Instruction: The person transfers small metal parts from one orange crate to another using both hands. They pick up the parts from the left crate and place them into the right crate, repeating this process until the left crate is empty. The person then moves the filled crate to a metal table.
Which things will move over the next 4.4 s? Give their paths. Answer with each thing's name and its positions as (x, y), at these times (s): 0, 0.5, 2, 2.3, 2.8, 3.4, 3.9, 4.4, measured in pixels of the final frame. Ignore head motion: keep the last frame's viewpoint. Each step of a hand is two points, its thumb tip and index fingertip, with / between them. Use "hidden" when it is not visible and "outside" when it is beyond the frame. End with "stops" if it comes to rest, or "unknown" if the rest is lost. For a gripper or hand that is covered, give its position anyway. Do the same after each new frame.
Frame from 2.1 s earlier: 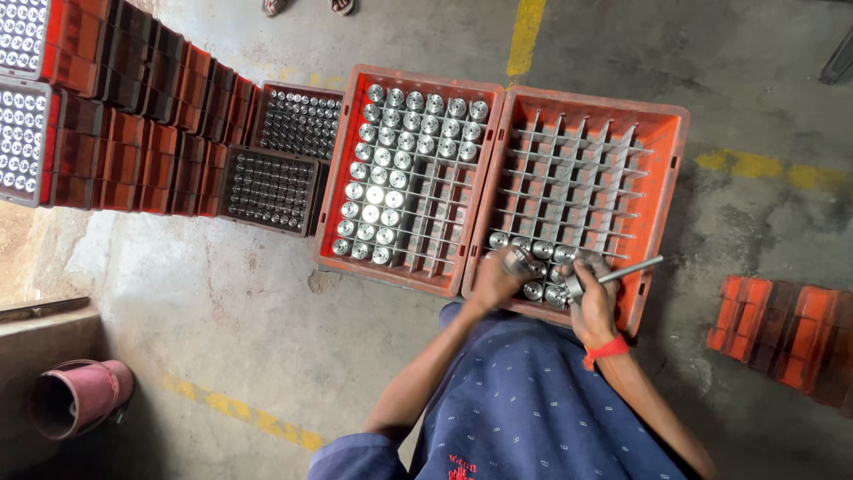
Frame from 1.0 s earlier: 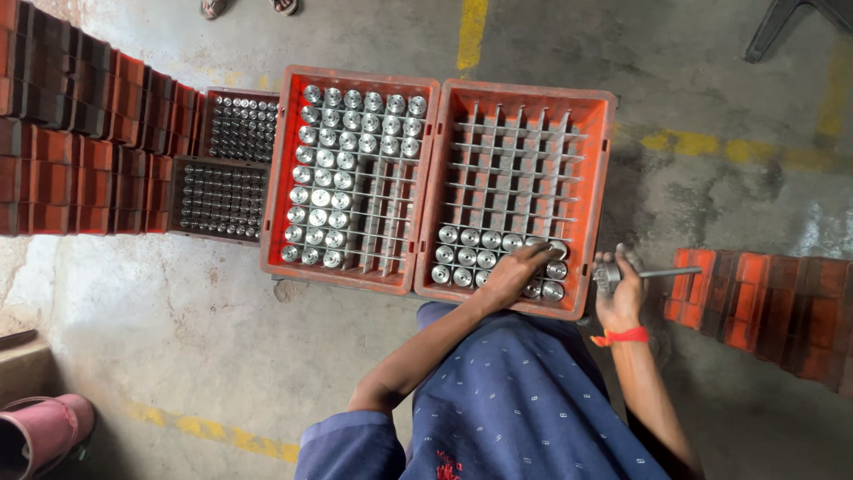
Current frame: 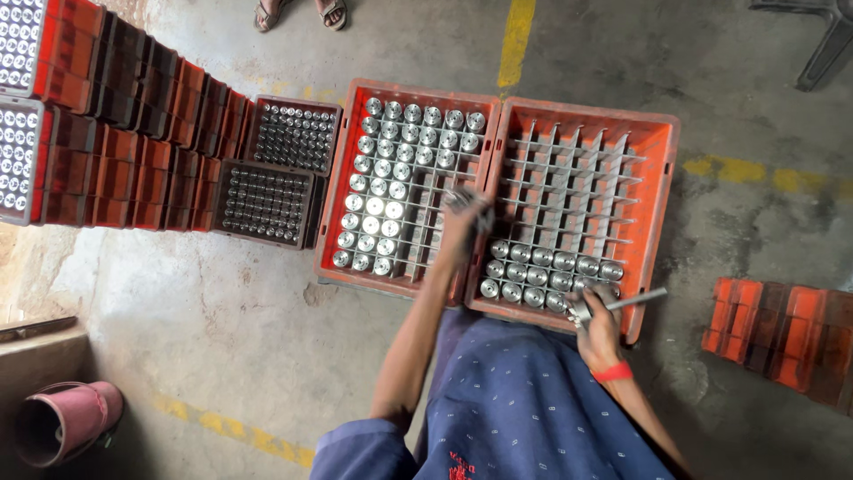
metal gauge tool with toothed head and long rod: (608, 305) (586, 290) (615, 317) (597, 277) (593, 275) (629, 301) (616, 313) (595, 272)
shiny metal cylinder: (461, 201) (549, 305) (502, 229) stops
shiny metal cylinder: (445, 159) (445, 159) (436, 181) (528, 272) (550, 300) (524, 233) stops
shiny metal cylinder: (424, 155) (424, 155) (424, 155) (424, 155) (424, 155) (424, 155) (422, 155) (529, 277)
left hand: (488, 196)/(484, 199) (559, 323)/(549, 298) (463, 187)/(451, 166) (543, 279)/(530, 261) (566, 324)/(551, 298) (478, 213)/(487, 196) (441, 160)/(421, 142) (540, 292)/(532, 273)
right hand: (586, 290)/(587, 284) (557, 276)/(554, 270) (595, 298)/(596, 290) (574, 261)/(576, 253) (569, 264)/(568, 257) (611, 280)/(612, 274) (595, 292)/(596, 286) (569, 257)/(571, 250)

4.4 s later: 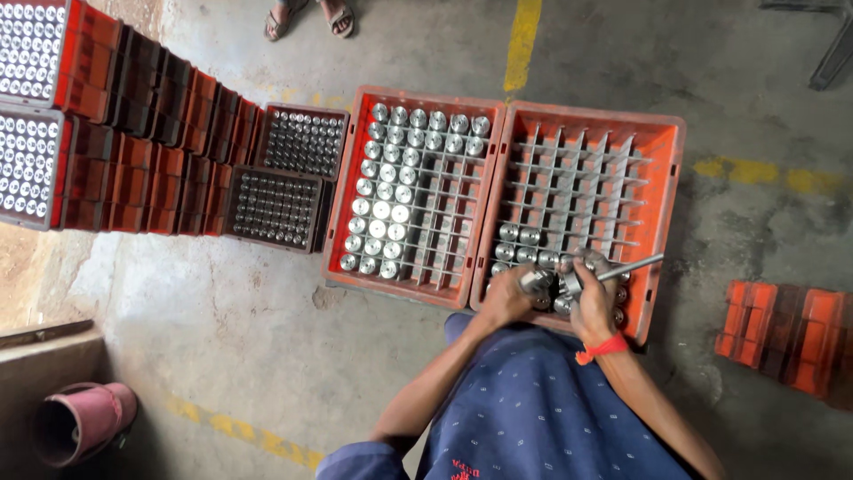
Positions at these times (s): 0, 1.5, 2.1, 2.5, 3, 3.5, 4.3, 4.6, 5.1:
metal gauge tool with toothed head and long rod: (602, 275) (630, 320) (604, 293) (598, 288) (676, 280) (660, 326) (615, 300) (606, 284) (670, 282)
shiny metal cylinder: (536, 280) (551, 239) stops
shiny metal cylinder: (476, 147) (477, 145) (506, 235) (556, 306) (570, 244) stops
shiny metal cylinder: (481, 125) (481, 125) (481, 125) (481, 125) (481, 125) (481, 125) (498, 228) (557, 305) (589, 254)
left hand: (547, 295)/(539, 276) (486, 151)/(475, 125) (526, 244)/(519, 237) (566, 325)/(557, 304) (552, 261)/(578, 231) (481, 146)/(471, 127) (527, 235)/(521, 234) (562, 325)/(559, 304) (579, 273)/(574, 242)
right hand: (576, 260)/(578, 253) (612, 298)/(614, 291) (581, 279)/(581, 271) (567, 274)/(565, 269) (659, 255)/(662, 250) (642, 301)/(641, 294) (591, 283)/(591, 275) (577, 269)/(577, 264) (651, 258)/(655, 254)

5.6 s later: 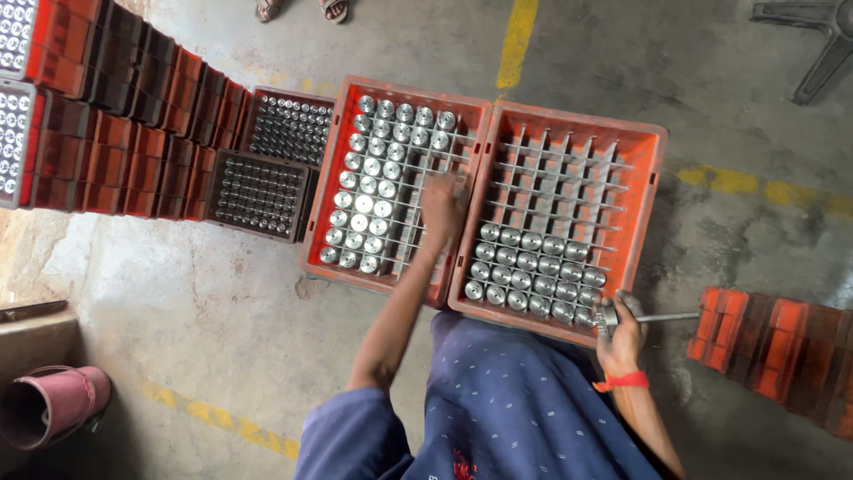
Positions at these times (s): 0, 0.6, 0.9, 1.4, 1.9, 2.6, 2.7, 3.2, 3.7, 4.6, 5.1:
metal gauge tool with toothed head and long rod: (632, 319) (607, 331) (590, 296) (591, 297) (682, 307) (642, 353) (636, 358) (596, 304) (578, 293) (611, 316) (592, 327)
shiny metal cylinder: (441, 140) (429, 149) (497, 240) (551, 314) (594, 258) stops
shiny metal cylinder: (446, 120) (446, 120) (446, 120) (446, 120) (446, 120) (446, 120) (446, 118) (480, 222) (539, 314) (495, 211) (495, 211)
left hand: (466, 183)/(462, 176) (448, 154)/(427, 133) (525, 254)/(516, 246) (560, 333)/(555, 314) (568, 271)/(606, 247) (459, 130)/(442, 105) (464, 129)/(448, 107) (509, 238)/(501, 238) (554, 330)/(543, 306) (463, 198)/(466, 182) (442, 142)/(427, 117)
right hand: (616, 295)/(618, 287) (589, 309)/(591, 302) (568, 281)/(570, 272) (563, 283)/(563, 278) (668, 282)/(671, 278) (630, 324)/(632, 319) (623, 330)/(624, 325) (572, 290)/(575, 281) (549, 282)/(548, 276) (594, 295)/(598, 288) (577, 305)/(578, 299)

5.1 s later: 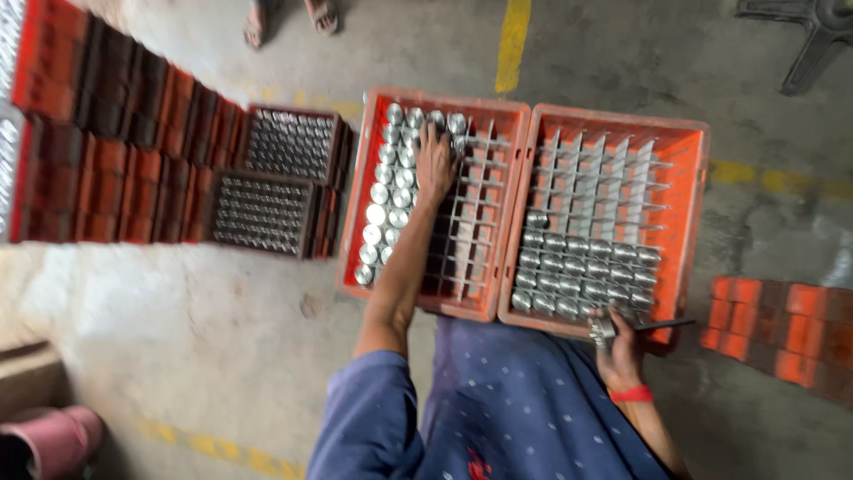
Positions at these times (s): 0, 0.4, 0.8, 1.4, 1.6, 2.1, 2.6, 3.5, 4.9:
metal gauge tool with toothed head and long rod: (632, 328) (626, 308) (622, 281) (667, 282) (657, 297) (653, 341) (645, 343) (646, 283) (626, 304)
shiny metal cylinder: (453, 144) (494, 210) (577, 302) (557, 223) stops
shiny metal cylinder: (457, 124) (457, 124) (457, 124) (457, 124) (457, 124) (457, 124) (460, 159) (582, 296) (580, 224)
shiny metal cylinder: (408, 280) (408, 280) (408, 280) (408, 280) (408, 280) (408, 280) (408, 280) (408, 280) (426, 259)
left hand: (466, 149)/(450, 125) (523, 216)/(517, 217) (579, 319)/(571, 298) (534, 235)/(546, 209) (518, 232)/(540, 208) (454, 137)/(437, 108) (478, 170)/(450, 145) (591, 316)/(574, 281) (444, 263)/(434, 254)
right hand: (614, 307)/(614, 300) (602, 293)/(601, 286) (590, 268)/(592, 260) (648, 261)/(650, 255) (636, 276)/(639, 271) (635, 321)/(636, 313) (624, 322)/(623, 314) (623, 267)/(624, 260) (601, 292)/(600, 284)

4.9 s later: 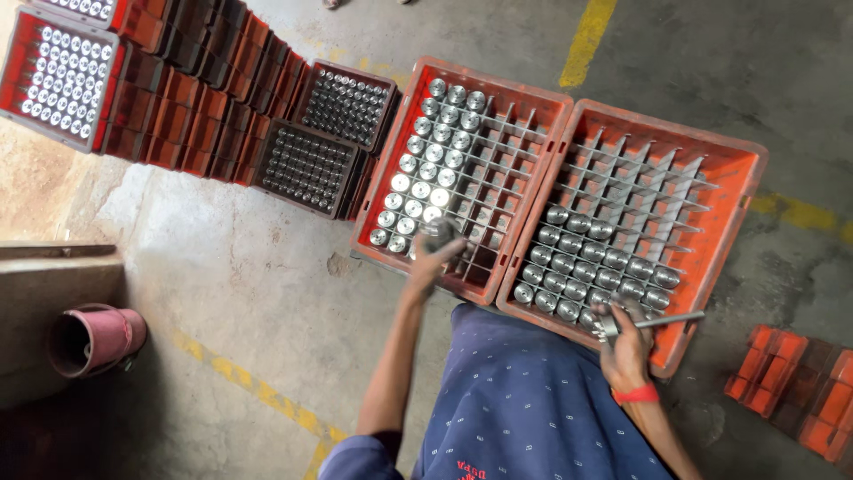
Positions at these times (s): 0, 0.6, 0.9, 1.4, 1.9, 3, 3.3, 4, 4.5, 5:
metal gauge tool with toothed head and long rod: (637, 324) (657, 327) (716, 336) (684, 350) (654, 332) (652, 326) (716, 338) (682, 354) (645, 337) (641, 307)
shiny metal cylinder: (437, 233) (607, 336) (611, 268) (626, 239) stops
shiny metal cylinder: (422, 232) (422, 232) (422, 232) (422, 240) (422, 248) (615, 333) (634, 272) (650, 247) stops
shiny metal cylinder: (432, 215) (432, 215) (432, 215) (432, 215) (432, 215) (432, 215) (432, 215) (432, 215) (416, 223) (584, 314)
left hand: (458, 243)/(451, 233) (612, 356)/(607, 328) (606, 289)/(597, 250) (538, 274)/(550, 250) (432, 257)/(411, 249) (605, 351)/(607, 312) (615, 293)/(618, 258) (437, 235)/(433, 213) (437, 230)/(416, 210) (584, 334)/(581, 309)
right hand: (614, 307)/(614, 298) (626, 306)/(626, 299) (702, 311)/(706, 305) (667, 325)/(671, 318) (635, 311)/(637, 306) (627, 305)/(628, 298) (699, 313)/(705, 307) (666, 327)/(670, 320) (629, 315)/(630, 310) (616, 285)/(618, 281)

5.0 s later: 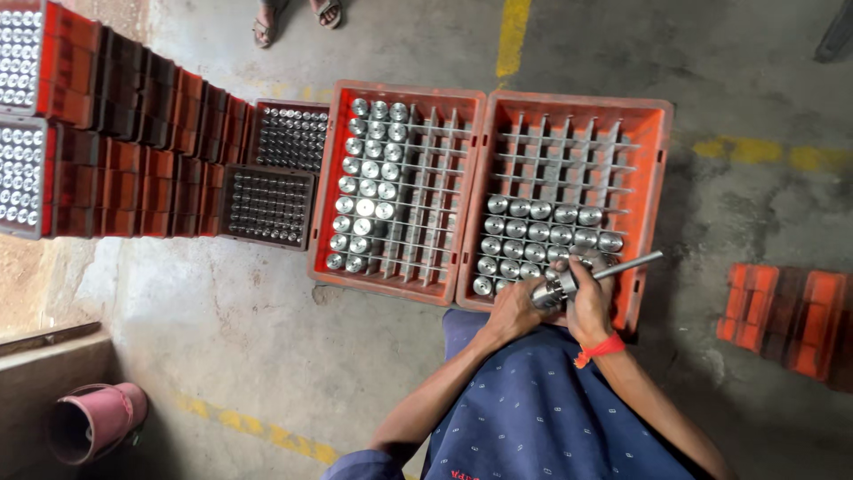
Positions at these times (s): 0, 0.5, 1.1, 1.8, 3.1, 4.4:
metal gauge tool with toothed head and long rod: (600, 275) (677, 285) (682, 311) (607, 297) (675, 292) (594, 273)
shiny metal cylinder: (546, 293) (583, 261) (616, 220) stops
shiny metal cylinder: (384, 211) (384, 211) (384, 211) (376, 217) (508, 187) (505, 185)
shiny metal cylinder: (388, 191) (388, 191) (388, 191) (388, 191) (388, 191) (515, 275)
left hand: (555, 312)/(548, 288) (594, 278)/(581, 243) (527, 258)/(539, 239) (397, 221)/(377, 209) (491, 200)/(496, 165) (531, 288)/(524, 272)
right hand: (572, 259)/(573, 254) (658, 261)/(660, 257) (674, 281)/(668, 277) (592, 276)/(574, 285) (671, 264)/(651, 269) (574, 257)/(567, 256)

